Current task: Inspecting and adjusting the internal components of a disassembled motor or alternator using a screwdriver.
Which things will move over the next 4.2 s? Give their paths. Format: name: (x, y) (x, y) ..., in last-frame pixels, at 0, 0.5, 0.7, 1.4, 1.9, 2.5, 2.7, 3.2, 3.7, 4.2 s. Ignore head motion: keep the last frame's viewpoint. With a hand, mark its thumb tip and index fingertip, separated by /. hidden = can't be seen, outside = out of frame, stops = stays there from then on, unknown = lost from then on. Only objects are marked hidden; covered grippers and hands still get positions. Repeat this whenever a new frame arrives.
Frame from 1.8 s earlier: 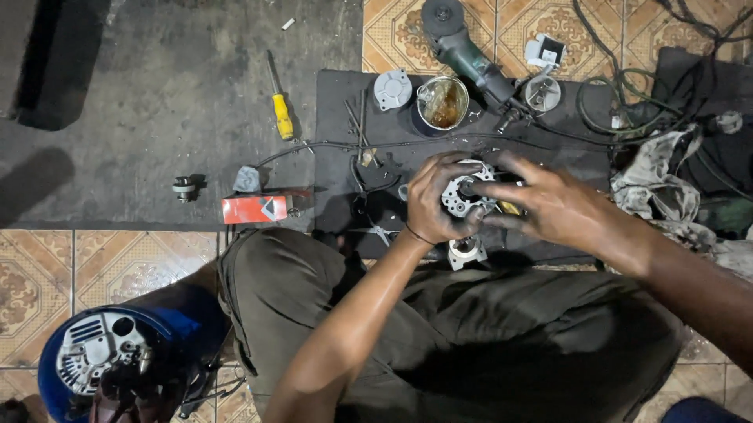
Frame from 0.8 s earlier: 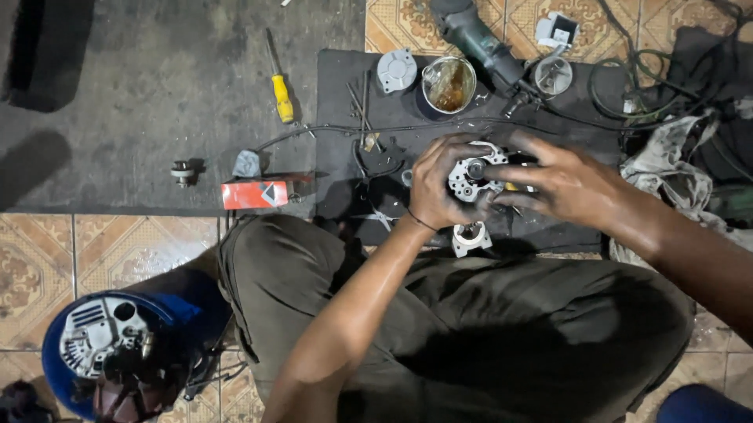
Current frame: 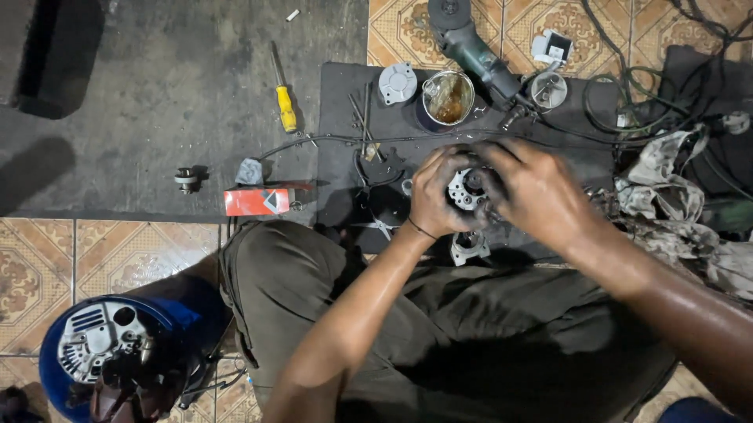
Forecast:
left hand: (491, 204)/(474, 164) (489, 198)/(475, 164) (484, 190)/(481, 163) (443, 193)/(480, 160) (464, 185)/(482, 159) (471, 197)/(481, 161) (494, 205)/(482, 163) (485, 205)/(480, 161) (484, 200)/(480, 163) (479, 210)/(488, 163)
right hand: (491, 181)/(485, 155) (489, 182)/(486, 152) (473, 197)/(482, 178) (440, 192)/(457, 189) (455, 189)/(461, 190) (457, 199)/(465, 183) (497, 189)/(493, 174) (473, 211)/(471, 193) (480, 202)/(477, 180) (463, 215)/(466, 195)

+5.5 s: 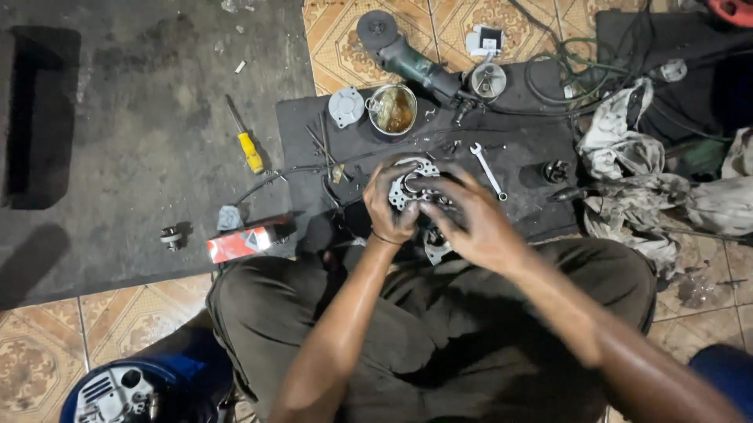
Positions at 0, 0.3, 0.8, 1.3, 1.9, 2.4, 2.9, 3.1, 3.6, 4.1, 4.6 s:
left hand: (419, 207)/(418, 167) (418, 210)/(418, 169) (418, 199)/(415, 170) (422, 202)/(417, 169) (427, 205)/(418, 170) (416, 198)/(412, 162) (418, 200)/(416, 165) (416, 198)/(415, 162) (398, 187)/(414, 158) (406, 187)/(418, 156) (412, 177)/(415, 156)
right hand: (427, 210)/(417, 189) (471, 197)/(444, 200) (500, 180)/(479, 211) (476, 177)/(460, 175) (436, 182)/(427, 146) (417, 176)/(416, 165) (416, 174)/(416, 160) (417, 172)/(418, 160) (418, 171)/(416, 161) (420, 175)/(420, 149) (423, 218)/(420, 186)

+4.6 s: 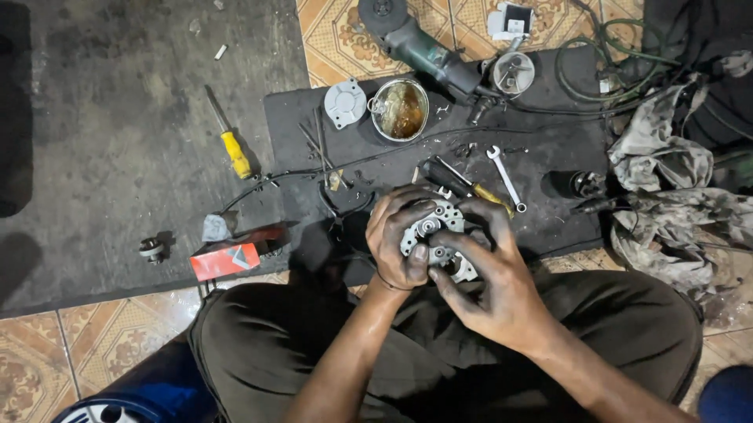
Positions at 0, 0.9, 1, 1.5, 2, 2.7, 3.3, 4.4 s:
left hand: (428, 244)/(432, 207) (424, 258)/(437, 207) (424, 257)/(436, 205) (425, 258)/(434, 206) (417, 258)/(431, 207) (442, 264)/(432, 211) (444, 265)/(432, 215) (455, 265)/(437, 214)
right hand: (439, 280)/(436, 241) (429, 285)/(421, 251) (431, 285)/(419, 250) (456, 266)/(456, 218) (434, 237)/(445, 208) (435, 236)/(439, 208) (453, 229)/(447, 198) (441, 226)/(437, 203)

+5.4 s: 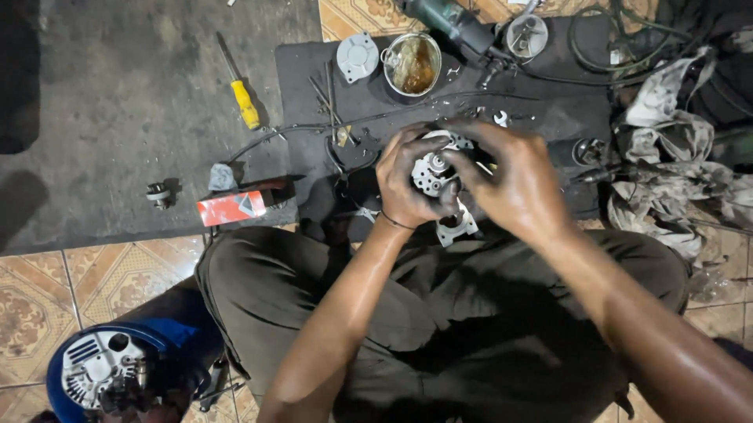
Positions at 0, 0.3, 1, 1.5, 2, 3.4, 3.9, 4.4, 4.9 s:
left hand: (459, 186)/(446, 140) (453, 179)/(443, 137) (453, 193)/(447, 154) (452, 185)/(442, 151) (449, 182)/(440, 143) (448, 184)/(437, 148) (446, 187)/(435, 148) (445, 180)/(433, 144) (438, 182)/(434, 142)
right hand: (455, 159)/(450, 137) (472, 155)/(461, 130) (463, 176)/(455, 151) (459, 182)/(453, 157) (463, 189)/(455, 162) (424, 209)/(425, 183) (426, 214)/(422, 178) (427, 208)/(433, 170) (433, 176)/(445, 146)

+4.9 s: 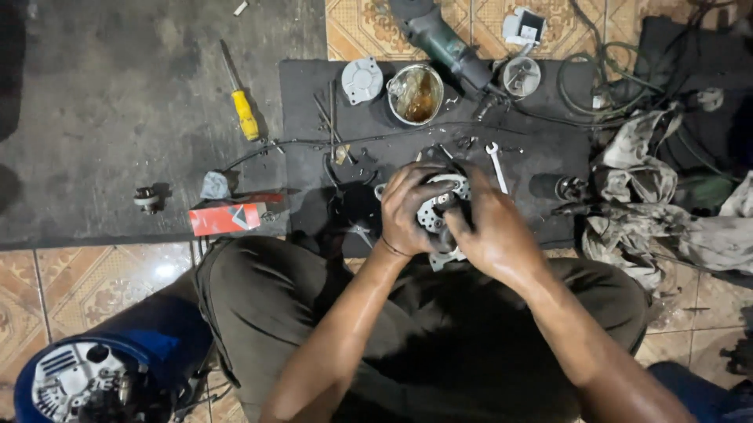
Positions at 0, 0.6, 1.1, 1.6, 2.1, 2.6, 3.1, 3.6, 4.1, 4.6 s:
left hand: (460, 221)/(455, 180) (455, 216)/(449, 183) (455, 211)/(445, 181) (463, 218)/(449, 183) (461, 221)/(447, 183) (436, 226)/(448, 184) (417, 224)/(450, 183) (447, 227)/(448, 187) (445, 236)/(446, 187) (457, 216)/(442, 185)
right hand: (447, 208)/(458, 178) (449, 197)/(457, 179) (455, 189)/(453, 174) (452, 194)/(454, 174) (446, 193)/(450, 172) (423, 228)/(434, 211) (416, 222)/(435, 209) (431, 232)/(447, 216) (432, 231)/(442, 214) (449, 189)/(445, 167)

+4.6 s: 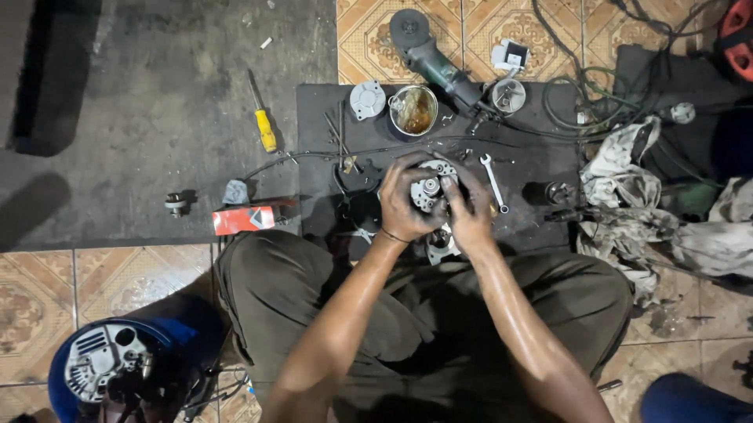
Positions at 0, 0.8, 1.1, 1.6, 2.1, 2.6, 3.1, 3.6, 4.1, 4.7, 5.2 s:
starter motor assembly with perforated silver end plate: (433, 188) (453, 194) (438, 189) (431, 188) (440, 193) (445, 181) (436, 184) (441, 190) stops
left hand: (448, 200)/(436, 175) (450, 221)/(453, 193) (442, 217)/(440, 179) (431, 195)/(429, 169) (443, 181)/(467, 168) (439, 161)/(463, 155) (458, 204)/(449, 163) (459, 209)/(440, 166) (458, 202)/(446, 155) (459, 201)/(448, 156) (460, 207)/(449, 156)
right hand: (442, 181)/(439, 163) (463, 185)/(446, 168) (458, 184)/(450, 162) (459, 186)/(442, 166) (459, 181)/(464, 151) (455, 174)/(465, 155) (445, 182)/(458, 152) (450, 172)/(443, 157) (451, 173)/(453, 155) (446, 168)/(449, 154) (450, 174)/(456, 158)

